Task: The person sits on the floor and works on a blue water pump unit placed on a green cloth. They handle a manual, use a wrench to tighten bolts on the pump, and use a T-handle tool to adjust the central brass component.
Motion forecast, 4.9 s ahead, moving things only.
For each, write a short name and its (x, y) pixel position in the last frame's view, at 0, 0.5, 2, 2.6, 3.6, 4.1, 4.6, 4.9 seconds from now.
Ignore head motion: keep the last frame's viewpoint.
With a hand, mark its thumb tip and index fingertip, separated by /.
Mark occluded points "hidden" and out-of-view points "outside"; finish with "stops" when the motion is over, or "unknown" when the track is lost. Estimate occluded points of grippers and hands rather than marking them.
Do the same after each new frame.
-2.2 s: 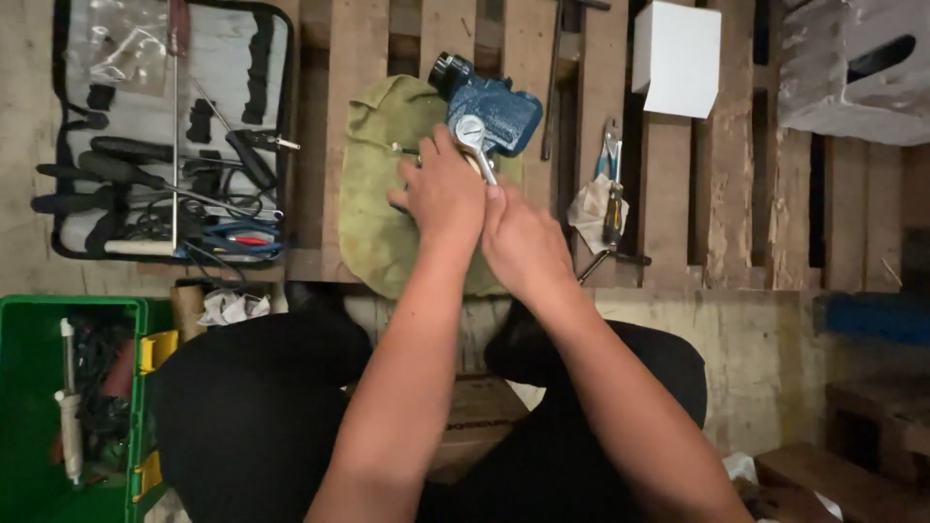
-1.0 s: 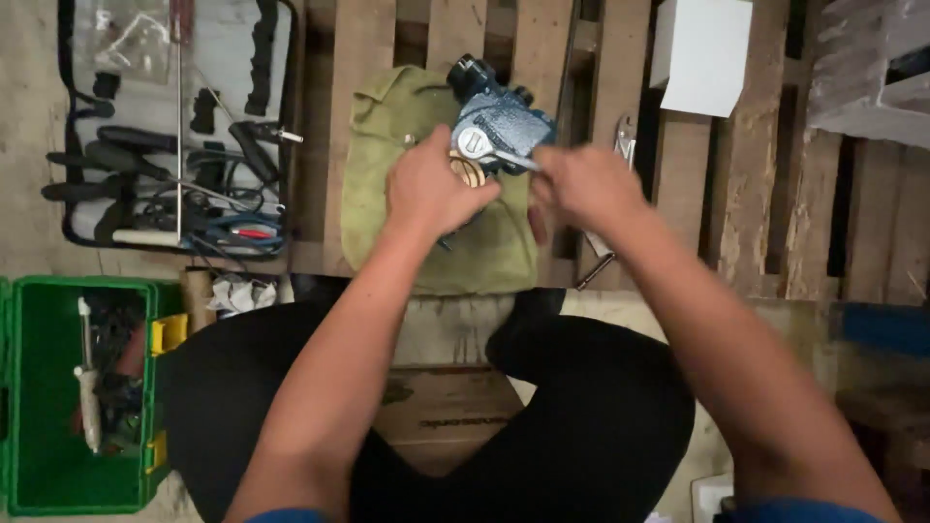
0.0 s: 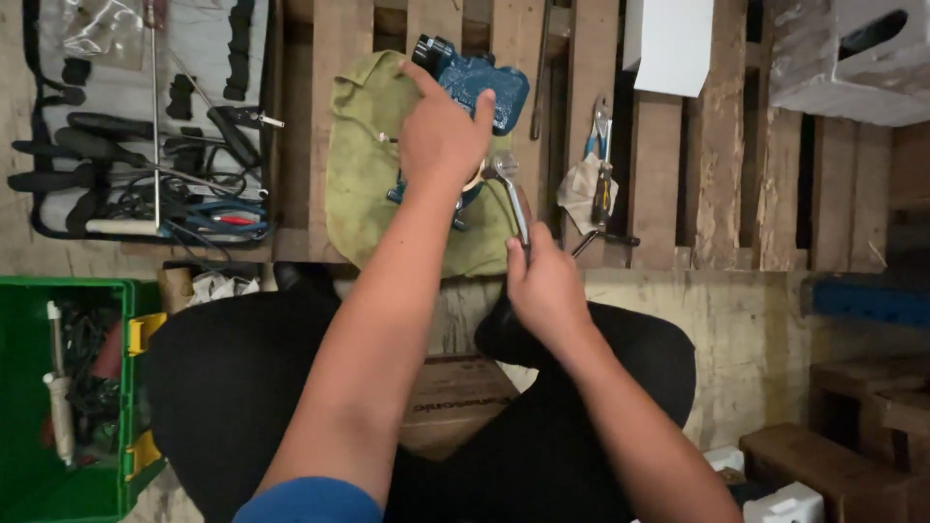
blue water pump with brass cover: (480, 105) (484, 117) (479, 120) (479, 123) (485, 155) (478, 146) stops
chrome ratchet wrench: (520, 215) (492, 213) (505, 215) (492, 215) (512, 214) (518, 215) (537, 212) (537, 207)
left hand: (484, 96)/(396, 66) (507, 121)/(423, 48) (487, 135)/(428, 51) (488, 138)/(440, 72) (533, 60)/(506, 23) (528, 80)/(507, 73) (531, 84)/(505, 80) (522, 75)/(504, 60)
right hand: (514, 247)/(525, 245) (470, 248)/(480, 251) (484, 253)/(487, 244) (469, 257)/(475, 250) (498, 264)/(502, 245) (505, 255)/(506, 243) (528, 264)/(527, 249) (534, 256)/(530, 242)

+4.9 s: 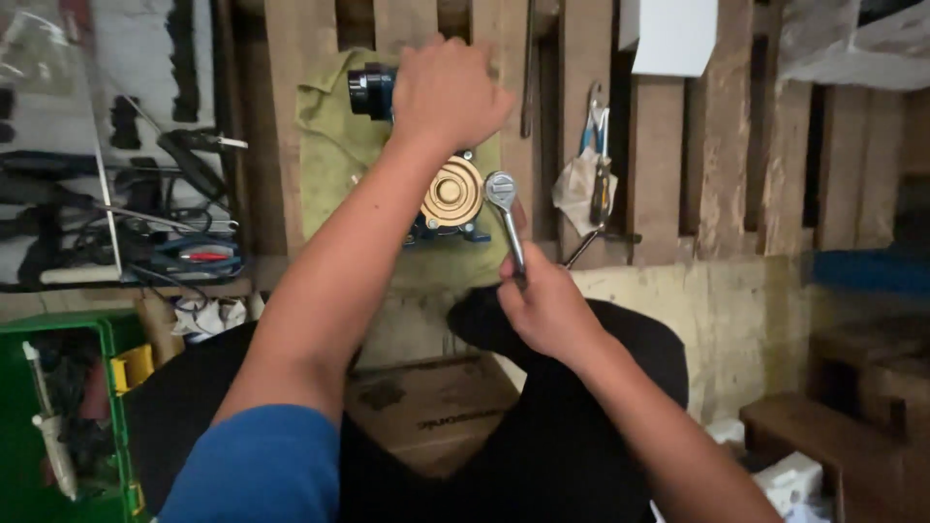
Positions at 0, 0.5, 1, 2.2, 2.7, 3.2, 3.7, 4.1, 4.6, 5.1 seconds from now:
blue water pump with brass cover: (448, 167) (416, 219) (404, 199) (410, 202) (403, 188) (397, 189) (409, 189) (405, 172) (416, 173) (408, 175)
chrome ratchet wrench: (514, 241) (513, 232) (525, 228) (517, 252) (521, 246) (512, 243) (488, 249) (467, 219) (482, 220) (492, 220)
left hand: (491, 95)/(472, 78) (412, 175)/(404, 110) (378, 240)/(363, 117) (411, 245)/(373, 160) (390, 233)/(361, 150) (392, 244)/(356, 140) (396, 227)/(379, 163) (384, 191)/(378, 133) (383, 189)/(385, 140) (371, 191)/(377, 144)
right hand: (513, 293)/(509, 278) (520, 255)/(539, 256) (523, 272)/(520, 257) (521, 290)/(525, 275) (519, 283)/(518, 271) (511, 280)/(510, 271) (472, 283)/(489, 276) (448, 259)/(463, 254) (469, 256)/(492, 232) (487, 264)/(498, 236)

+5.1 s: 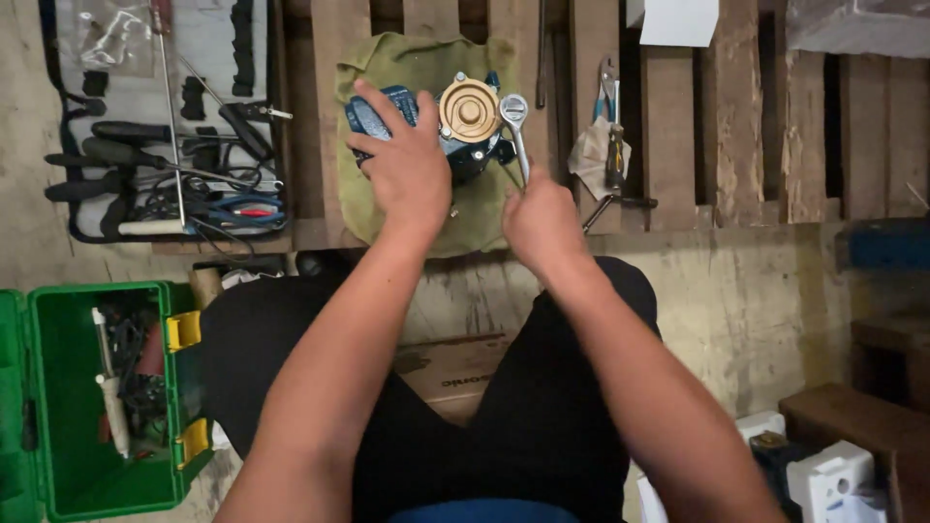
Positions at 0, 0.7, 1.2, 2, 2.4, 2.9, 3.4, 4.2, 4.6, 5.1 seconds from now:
blue water pump with brass cover: (443, 126) (440, 125) (453, 164) (456, 129) (453, 113) (454, 121) (444, 125) (448, 94) stops
chrome ratchet wrench: (522, 157) (516, 171) (502, 262) (571, 152) (534, 148) (520, 160) (505, 176) (494, 166) (498, 180) (499, 194)
left hand: (411, 143)/(416, 96) (411, 154)/(420, 96) (408, 137)/(450, 114) (420, 121)/(457, 103) (412, 99)/(456, 53) (415, 99)/(442, 42) (423, 98)/(372, 48) (460, 103)/(404, 33) (461, 106)/(418, 34) (462, 114)/(439, 30)
right hand: (518, 197)/(527, 174) (498, 199)/(505, 203) (527, 277)/(520, 282) (574, 172)/(574, 193) (541, 158)/(531, 179) (516, 171)/(508, 198) (498, 183)/(485, 207) (484, 178)/(475, 202) (492, 196)/(489, 221) (490, 215)/(492, 235)

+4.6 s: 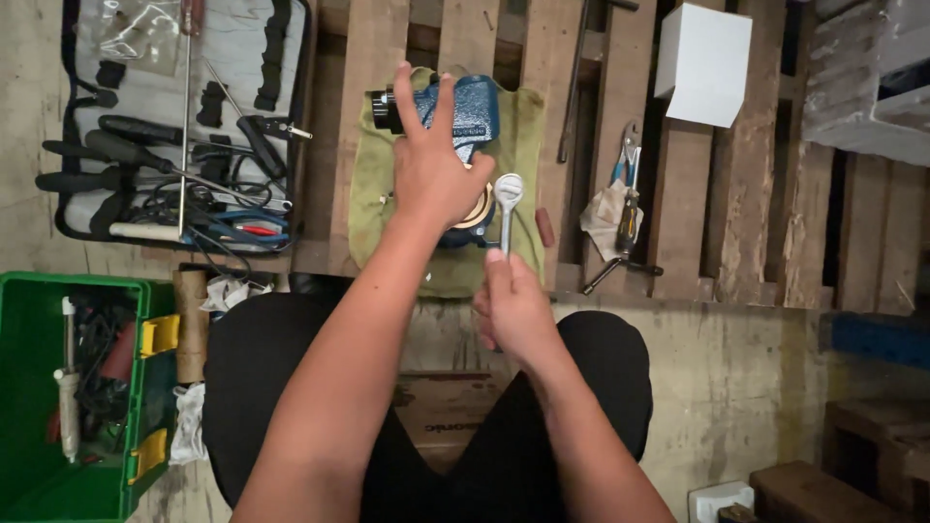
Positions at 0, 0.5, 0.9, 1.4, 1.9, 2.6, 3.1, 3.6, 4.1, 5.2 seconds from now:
blue water pump with brass cover: (465, 145) (462, 147) (467, 155) (459, 151) (466, 167) (450, 149) (457, 141) (489, 154) (480, 162) (477, 133)
chrome ratchet wrench: (504, 240) (502, 252) (497, 259) (471, 272) (458, 285) (464, 270) (464, 267) (470, 270) (463, 279) (485, 244)
left hand: (477, 156)/(446, 78) (478, 163)/(468, 78) (475, 151)/(416, 86) (477, 167)/(419, 135) (465, 130)/(387, 77) (535, 118)/(518, 111) (537, 132)/(523, 114) (486, 147)/(480, 102) (469, 143)/(418, 122) (484, 122)/(425, 56)
right hand: (495, 254)/(488, 280) (490, 273)/(488, 293) (480, 270)/(472, 284) (463, 286)/(455, 291) (454, 295)/(441, 316) (456, 281)/(442, 307) (453, 280)/(440, 309) (457, 280)/(444, 305) (458, 291)/(438, 310) (485, 279)/(492, 299)

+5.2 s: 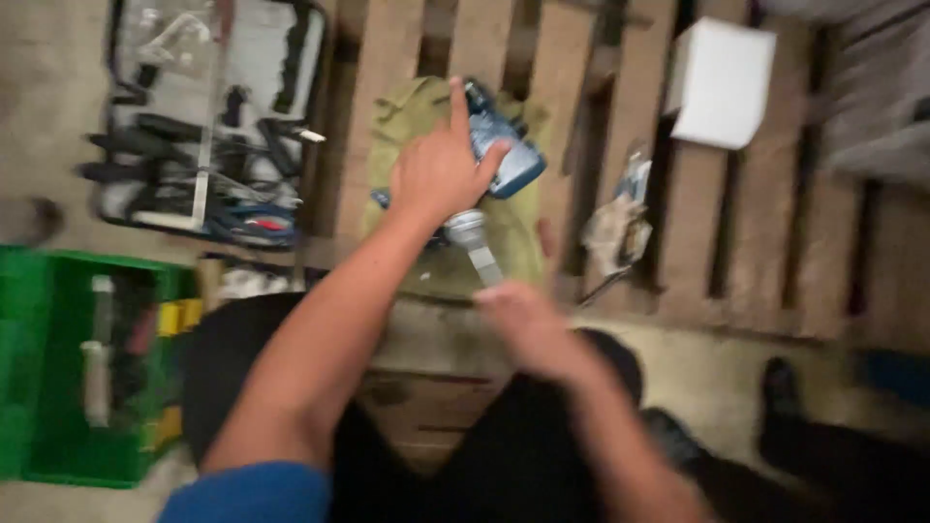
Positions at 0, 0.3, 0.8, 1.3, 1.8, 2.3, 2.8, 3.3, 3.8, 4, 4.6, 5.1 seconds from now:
blue water pump with brass cover: (482, 160) (475, 168) (482, 172) (480, 177) (497, 184) (499, 182) (497, 178) (494, 179) (488, 167) (492, 169) (483, 166) (481, 189)
chrome ratchet wrench: (485, 267) (572, 253) (497, 221) (495, 220) (517, 296) (519, 279) (513, 285) (496, 289) (537, 277) (560, 231) (534, 186) (555, 167)
left hand: (490, 150)/(436, 88) (487, 140)/(434, 82) (465, 143)/(462, 110) (432, 247)/(444, 172) (456, 258)/(468, 172) (475, 260)/(470, 169) (485, 258)/(467, 165) (488, 258)/(466, 167) (477, 256)/(495, 218) (477, 258)/(497, 212) (476, 246)/(491, 224) (434, 227)/(447, 155)
right hand: (484, 301)/(489, 321) (558, 278)/(558, 292) (464, 251)/(481, 238) (477, 250)/(479, 240) (525, 327)/(508, 317) (522, 306)/(511, 303) (501, 311)/(498, 302) (480, 300)/(473, 294) (535, 299)/(537, 284) (580, 245)/(580, 243) (556, 168)/(550, 140) (562, 190)/(591, 189)

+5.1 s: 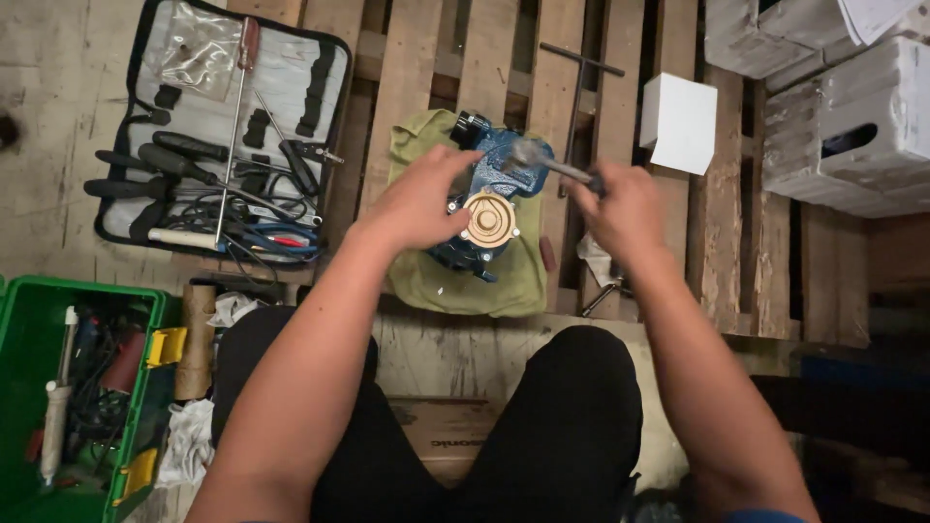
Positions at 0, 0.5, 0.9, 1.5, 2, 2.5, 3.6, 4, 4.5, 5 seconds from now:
chrome ratchet wrench: (564, 169) (545, 190) (535, 211) (533, 142) (402, 101) (496, 227) (569, 230) (565, 222) (545, 222) (541, 224)
left hand: (468, 219)/(476, 156) (468, 221)/(475, 168) (469, 224)/(473, 169) (470, 232)/(475, 169) (458, 238)/(446, 220) (389, 244)/(381, 225) (463, 248)/(463, 245) (463, 246)/(459, 241) stops
right hand: (571, 187)/(594, 187) (549, 204)/(578, 211) (544, 227)/(561, 231) (547, 126)/(544, 118) (418, 120)/(396, 78) (485, 304)/(468, 302) (582, 258)/(561, 265) (560, 250)/(570, 241) (538, 252)/(551, 246) (528, 257)/(543, 254)

